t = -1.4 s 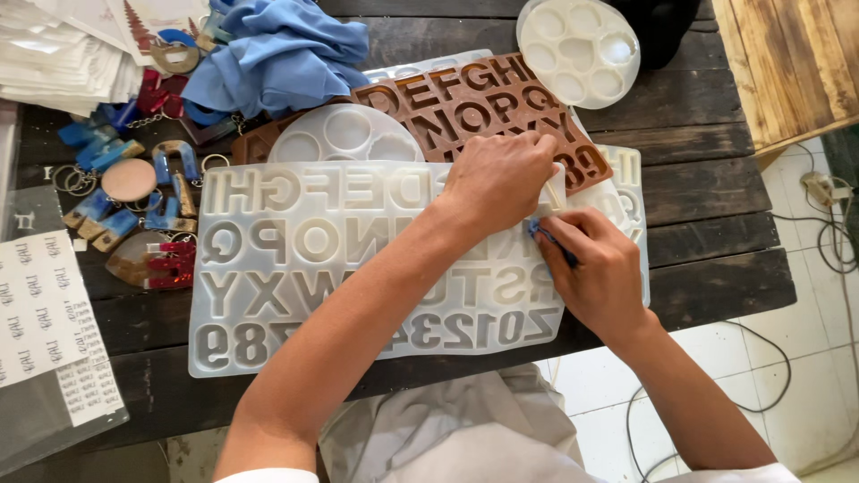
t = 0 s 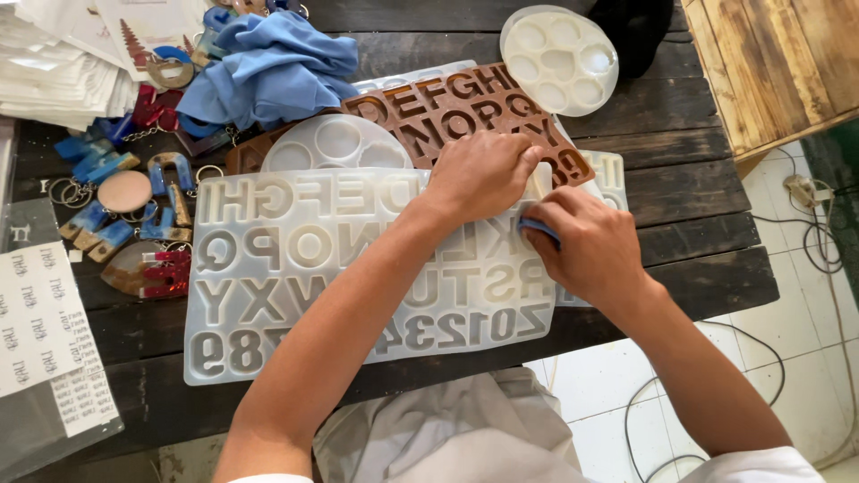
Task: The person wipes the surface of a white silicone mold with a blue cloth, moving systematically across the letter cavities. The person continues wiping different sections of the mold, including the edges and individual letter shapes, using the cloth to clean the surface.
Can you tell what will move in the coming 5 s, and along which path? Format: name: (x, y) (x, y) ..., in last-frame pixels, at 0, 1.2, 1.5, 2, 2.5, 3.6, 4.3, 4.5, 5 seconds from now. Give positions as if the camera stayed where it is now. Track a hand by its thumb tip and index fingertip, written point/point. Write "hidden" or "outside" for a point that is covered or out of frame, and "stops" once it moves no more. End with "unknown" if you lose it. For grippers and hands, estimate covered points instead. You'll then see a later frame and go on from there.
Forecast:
small blue cloth: (541, 231) (558, 235) (539, 240) (546, 263) (550, 269) (570, 231) (560, 251) (558, 248) (568, 250)
left hand: (538, 150)/(521, 171) (549, 175)/(536, 180) (546, 175)/(533, 180) (544, 178)/(535, 181) (545, 178)/(536, 179) (540, 167)/(530, 169) (559, 162)/(555, 170) stops
right hand: (528, 228)/(534, 216) (537, 238)/(529, 226) (522, 237)/(525, 216) (533, 258)/(526, 252) (537, 261)/(543, 256) (565, 226)/(577, 229) (542, 251)/(562, 222) (543, 246)/(547, 230) (558, 242)/(550, 239)

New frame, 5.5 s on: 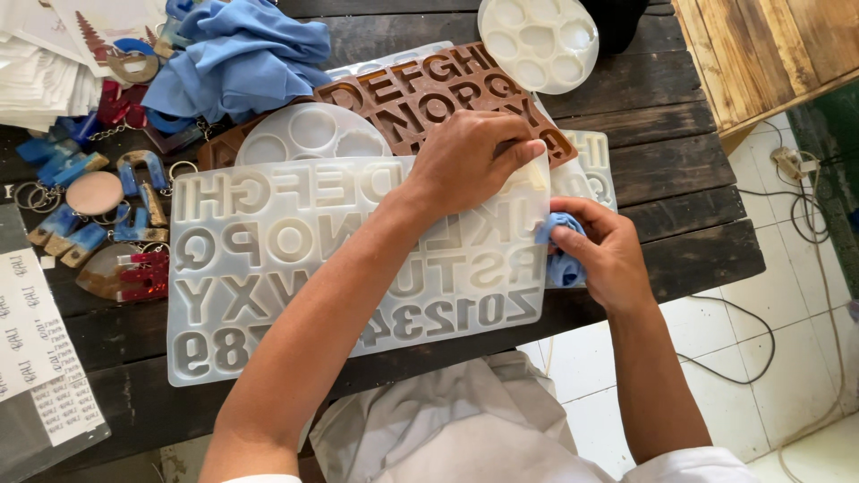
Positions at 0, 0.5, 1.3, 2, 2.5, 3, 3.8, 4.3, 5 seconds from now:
small blue cloth: (562, 246) (561, 254) (569, 251) (583, 226) (537, 203) (513, 216) (513, 238) (514, 247) (526, 252)
left hand: (536, 145)/(526, 154) (531, 143)/(525, 155) (532, 139)/(526, 151) (431, 182)/(446, 146) (433, 185)/(452, 150) (439, 189)/(449, 169) (460, 208)/(449, 170) stops
right hand: (554, 230)/(551, 206) (555, 221)/(540, 215) (561, 232)/(553, 205) (539, 218)/(561, 180) (509, 195)/(535, 187) (503, 230)/(493, 202) (511, 241)/(500, 231) (494, 245)/(493, 228) (500, 253)/(510, 249)

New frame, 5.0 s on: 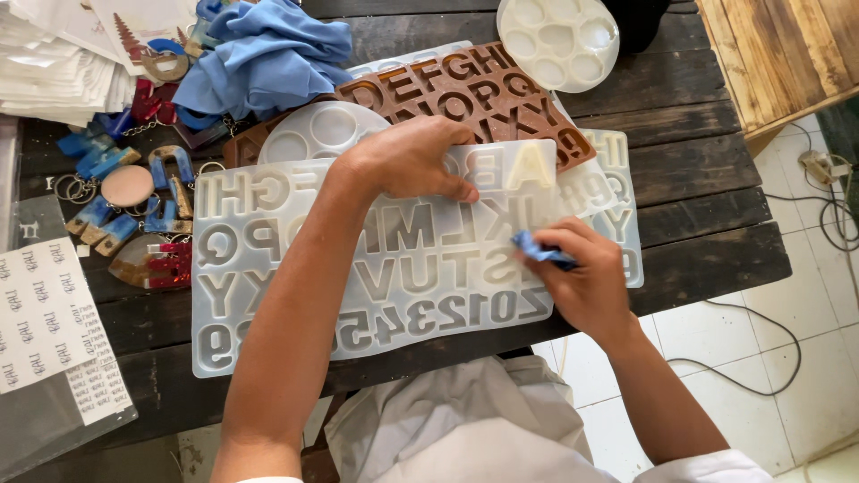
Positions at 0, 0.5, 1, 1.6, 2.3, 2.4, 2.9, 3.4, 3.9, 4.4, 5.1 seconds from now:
small blue cloth: (541, 251) (524, 237) (518, 212) (506, 225) (516, 232) (518, 235) (508, 236) (512, 250) (527, 266) (525, 240) (554, 192)
left hand: (471, 203)/(465, 169) (472, 205)/(467, 169) (471, 204)/(465, 169) (470, 204)/(466, 171) (472, 223)/(464, 175) stops
right hand: (515, 252)/(525, 248) (512, 242)/(515, 233) (506, 206)/(503, 191) (489, 233)/(485, 210) (505, 245)/(507, 221) (508, 251)/(511, 226) (498, 243)/(493, 234) (480, 256)/(486, 247) (503, 258)/(511, 260) (501, 230)/(516, 201) (566, 204)/(565, 209)

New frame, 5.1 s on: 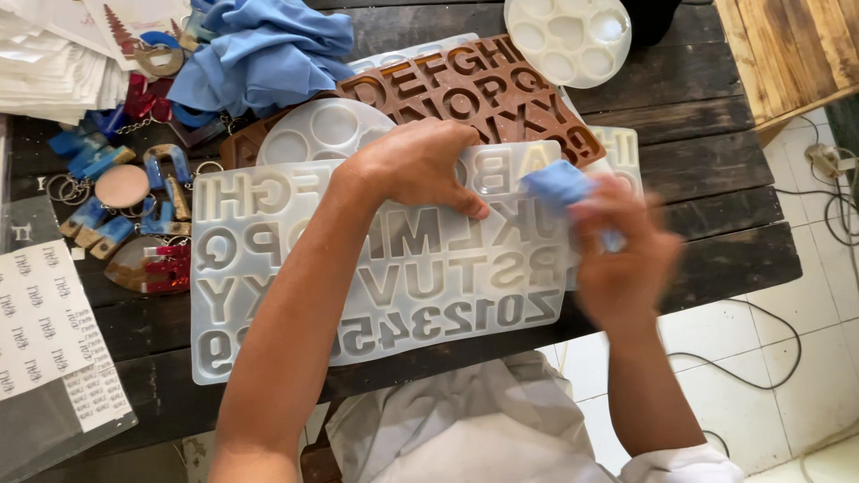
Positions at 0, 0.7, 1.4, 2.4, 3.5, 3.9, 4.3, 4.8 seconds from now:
small blue cloth: (564, 192) (572, 214) (567, 219) (595, 203) (562, 214) (564, 218) (562, 221) (569, 229)
left hand: (480, 221)/(468, 168) (481, 220)/(471, 172) (479, 224)/(468, 174) (479, 222)/(467, 170) (479, 217)/(464, 174) (470, 147)/(455, 170) (472, 152)/(455, 170) (471, 158)/(454, 171)
right hand: (576, 204)/(575, 210) (511, 262)/(527, 234) (523, 265)/(546, 243) (574, 204)/(621, 188) (501, 240)/(505, 226) (506, 236)/(514, 227) (502, 242)/(509, 244) (510, 259)/(522, 253)

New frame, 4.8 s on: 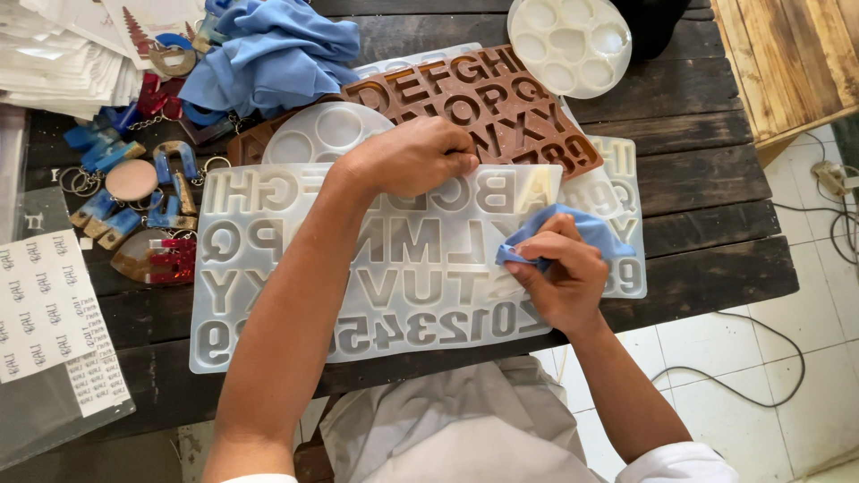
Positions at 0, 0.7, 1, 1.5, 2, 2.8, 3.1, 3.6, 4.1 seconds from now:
small blue cloth: (564, 233) (569, 232) (569, 243) (567, 235) (588, 252) (488, 206) (486, 206) (495, 213) (504, 221)
left hand: (471, 162)/(454, 175) (472, 157)/(452, 171) (471, 160)/(453, 173) (473, 160)/(456, 174) (471, 157)/(455, 173) (456, 125)/(469, 132) (446, 131)/(470, 124) (450, 143)/(475, 134) (453, 170)/(470, 154)
right hand: (505, 261)/(517, 255) (528, 243)/(535, 236) (570, 255)/(569, 241) (532, 248)/(529, 232) (607, 245)/(605, 237) (465, 203)/(463, 147) (447, 212)/(436, 153) (443, 200)/(449, 160) (447, 213)/(453, 181)

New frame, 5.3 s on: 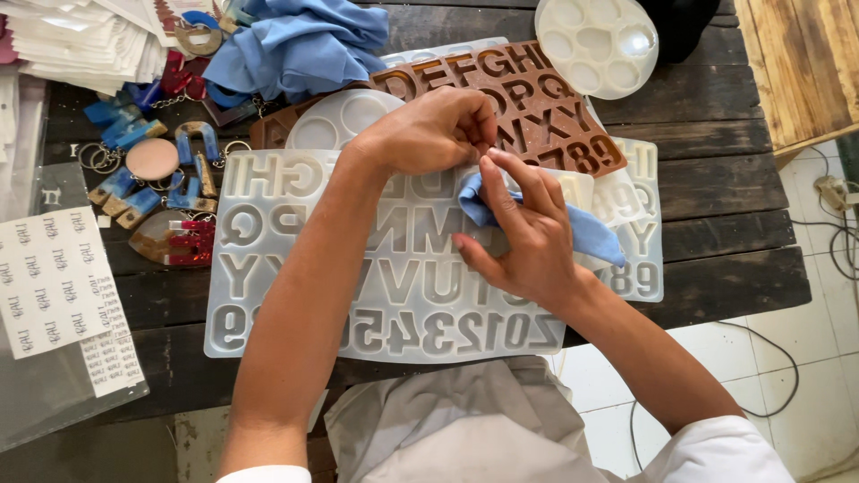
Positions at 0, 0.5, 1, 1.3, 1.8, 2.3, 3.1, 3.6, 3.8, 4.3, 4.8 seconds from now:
small blue cloth: (530, 215) (523, 198) (527, 196) (524, 195) (526, 202) (534, 209) (531, 206) (537, 214) (539, 214) (535, 219) (537, 226)
left hand: (471, 154)/(489, 147) (465, 156)/(497, 133) (458, 160)/(504, 134) (457, 156)/(501, 126) (462, 158)/(502, 130) (455, 160)/(503, 136) (451, 149)/(500, 137) (453, 154)/(498, 136) (455, 154)/(499, 136) (455, 150)/(498, 136) (458, 148)/(499, 135)
right hand: (456, 232)/(486, 162) (483, 197)/(493, 156) (457, 210)/(468, 172) (454, 202)/(478, 164) (485, 187)/(500, 183) (482, 215)/(492, 204) (453, 237)/(455, 190) (487, 215)/(490, 188) (487, 201)/(488, 191) (458, 243)/(473, 177) (462, 226)/(498, 156)

